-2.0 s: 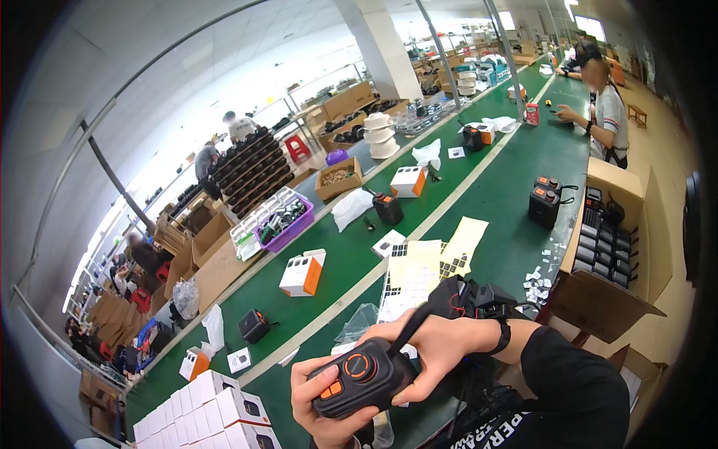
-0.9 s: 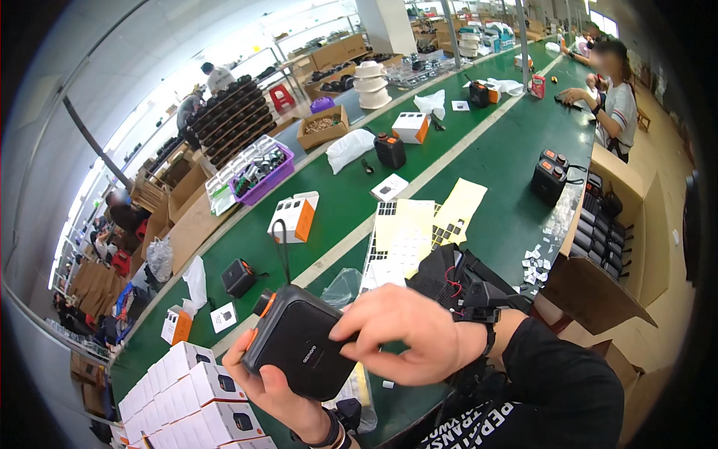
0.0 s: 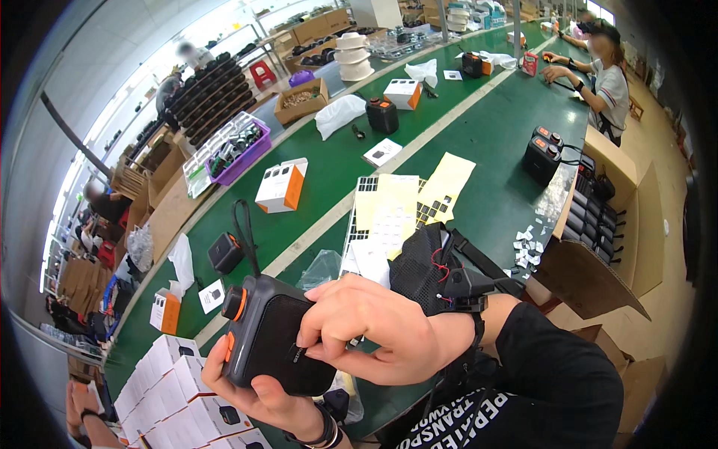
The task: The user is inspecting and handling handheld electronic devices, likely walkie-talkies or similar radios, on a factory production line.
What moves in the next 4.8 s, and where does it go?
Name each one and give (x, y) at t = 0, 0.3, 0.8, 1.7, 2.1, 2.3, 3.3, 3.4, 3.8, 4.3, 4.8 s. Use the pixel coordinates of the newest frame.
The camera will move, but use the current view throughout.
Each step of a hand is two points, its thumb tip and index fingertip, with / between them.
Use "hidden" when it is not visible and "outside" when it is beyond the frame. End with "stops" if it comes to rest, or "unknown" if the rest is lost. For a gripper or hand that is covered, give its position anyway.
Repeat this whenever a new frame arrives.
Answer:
black portable speaker with orange knob: (278, 337) (274, 334) (293, 332) (283, 335) (278, 337) (272, 338) (245, 324) (248, 320) (244, 317) (293, 268) (343, 134)
left hand: (245, 379)/(219, 340) (226, 369)/(215, 332) (240, 343)/(246, 311) (233, 346)/(241, 314) (227, 353)/(231, 320) (224, 354)/(223, 321) (224, 335)/(241, 311) (225, 330)/(242, 306) (231, 349)/(238, 304) (270, 387)/(216, 335) outside/(115, 446)
right hand: (317, 346)/(326, 343) (307, 347)/(296, 335) (316, 335)/(287, 306) (304, 339)/(280, 317) (291, 334)/(268, 250) (283, 347)/(280, 237) (265, 369)/(258, 279) (261, 361)/(259, 272) (277, 357)/(251, 271) (309, 270)/(306, 235) (334, 140)/(335, 132)

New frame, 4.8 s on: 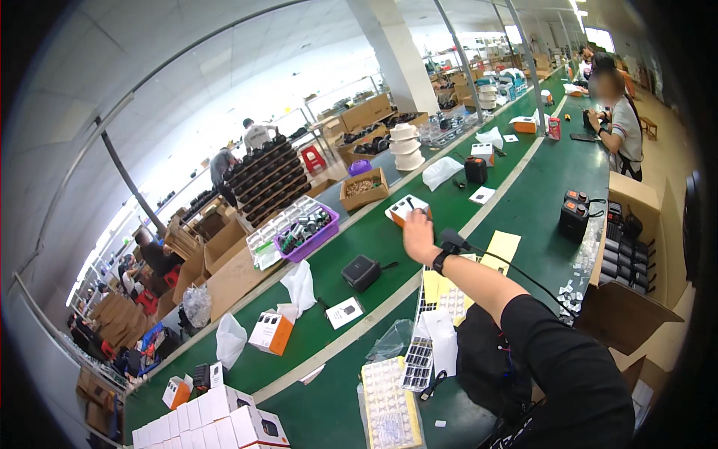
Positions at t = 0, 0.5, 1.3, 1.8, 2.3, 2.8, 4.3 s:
black portable speaker with orange knob: (422, 218) (441, 235) stops
black portable speaker with orange knob: (360, 273) (370, 274) (392, 418) (404, 400) (394, 397) (371, 395) (385, 398)
right hand: (413, 224)/(413, 217) (372, 288)/(381, 253) (435, 432)/(418, 421) (428, 413)/(394, 351) (413, 384)/(387, 358) (418, 388)/(400, 336) (406, 417)/(385, 362)

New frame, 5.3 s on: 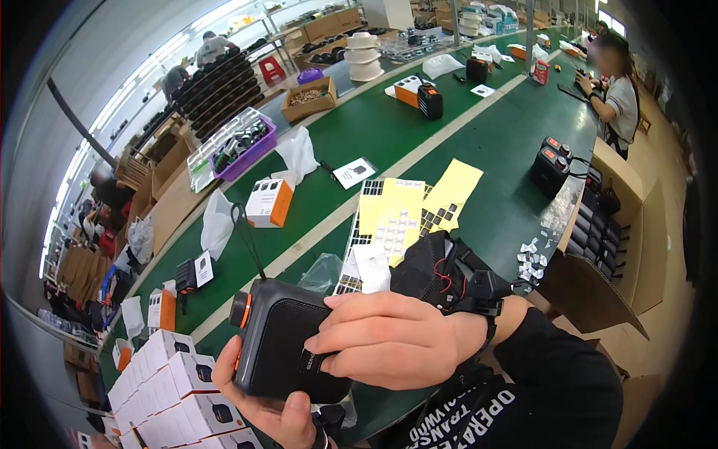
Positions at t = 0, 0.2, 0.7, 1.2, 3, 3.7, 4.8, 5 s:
black portable speaker with orange knob: (294, 342) (291, 343) (296, 339) (292, 336) (296, 326) (292, 306) (385, 126) (385, 126)
left hand: (296, 394)/(226, 333) (306, 390)/(222, 338) (312, 386)/(226, 340) (304, 384)/(226, 334) (227, 345)/(257, 312) (323, 358)/(265, 294) outside outside
right hand: (343, 360)/(335, 355) (343, 357)/(339, 353) (342, 350)/(355, 350) (341, 349)/(330, 346) (335, 263)/(300, 239) (320, 345)/(310, 241) (338, 158)/(343, 134) (261, 219)/(267, 199)

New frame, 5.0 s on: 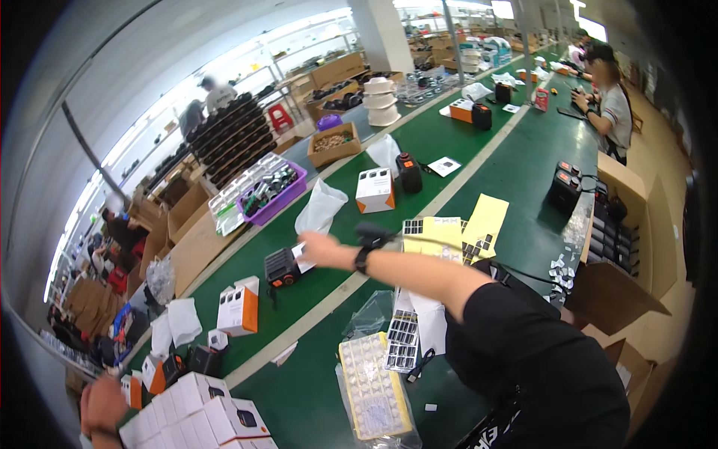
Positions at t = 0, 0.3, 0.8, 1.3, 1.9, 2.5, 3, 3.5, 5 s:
black portable speaker with orange knob: (280, 267) (277, 266) (252, 312) outside outside outside (417, 366) (396, 376) (318, 339)
left hand: outside outside outside/(300, 440) (478, 446)/(455, 393) outside (363, 442)/(307, 386) (430, 391)/(359, 392) (437, 401)/(346, 423) (278, 362)/(306, 332)
right hand: (302, 262)/(306, 242) (285, 283)/(272, 246) (291, 269)/(288, 287) (496, 312)/(449, 339) (518, 382)/(454, 352) (488, 411)/(406, 312) (439, 371)/(363, 303) (438, 384)/(362, 315) (385, 355)/(331, 300)

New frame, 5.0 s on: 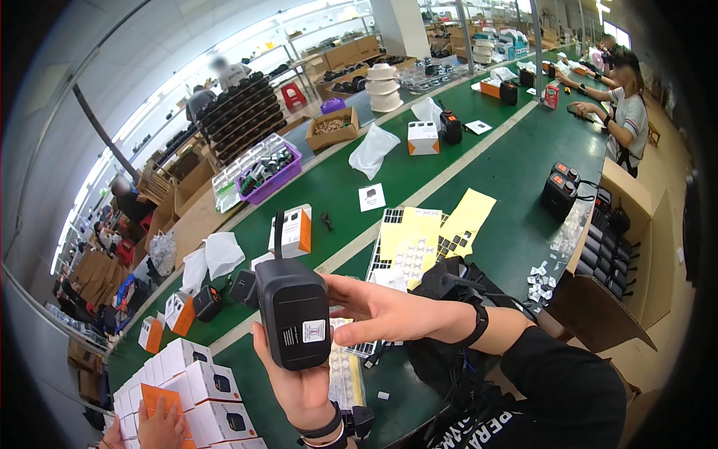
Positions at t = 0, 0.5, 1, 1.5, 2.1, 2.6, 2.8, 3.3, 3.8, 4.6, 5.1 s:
black portable speaker with orange knob: (293, 313) (302, 310) (320, 312) (357, 237) (376, 174) stops
black portable speaker with orange knob: (246, 288) (246, 288) (246, 288) (246, 288) (246, 288) (203, 310) (76, 422) outside (243, 429) outside outside
left hand: (248, 330)/(276, 306) (264, 330)/(290, 298) (283, 351)/(292, 307) outside/(314, 368) outside/(283, 441) outside/(229, 428) outside/(180, 387) (294, 438)/(224, 383) (271, 387)/(251, 345) (304, 433)/(282, 394) outside/(298, 443)
right hand: (332, 339)/(301, 278) (331, 353)/(318, 269) (348, 357)/(353, 247) (361, 245)/(365, 220) (292, 262)/(300, 232) (270, 289)/(284, 257) (264, 343)/(242, 287) (326, 435)/(306, 336) (322, 376)/(305, 292) (376, 412)/(351, 351) (384, 438)/(351, 364)

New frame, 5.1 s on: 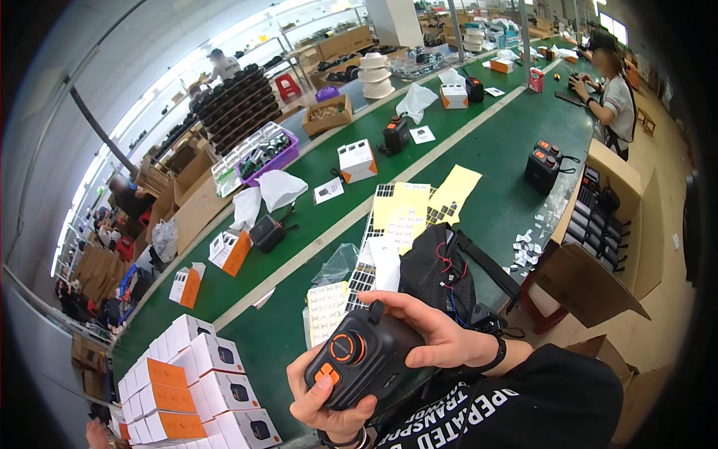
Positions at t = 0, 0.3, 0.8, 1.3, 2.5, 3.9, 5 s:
black portable speaker with orange knob: (363, 357) (359, 354) (309, 332) (319, 332) (317, 173) stops
black portable speaker with orange knob: (266, 232) (266, 232) (266, 232) (266, 232) (292, 216) (272, 382) (273, 357)
left hand: (387, 398)/(320, 375) (364, 394)/(307, 360) (293, 341)/(322, 316) (287, 363)/(300, 322) unknown
right hand: (405, 362)/(369, 291) (398, 360)/(366, 290) (345, 369)/(331, 289) (341, 364)/(338, 280) (291, 210)/(304, 188) (342, 377)/(305, 392) (327, 398)/(290, 307)

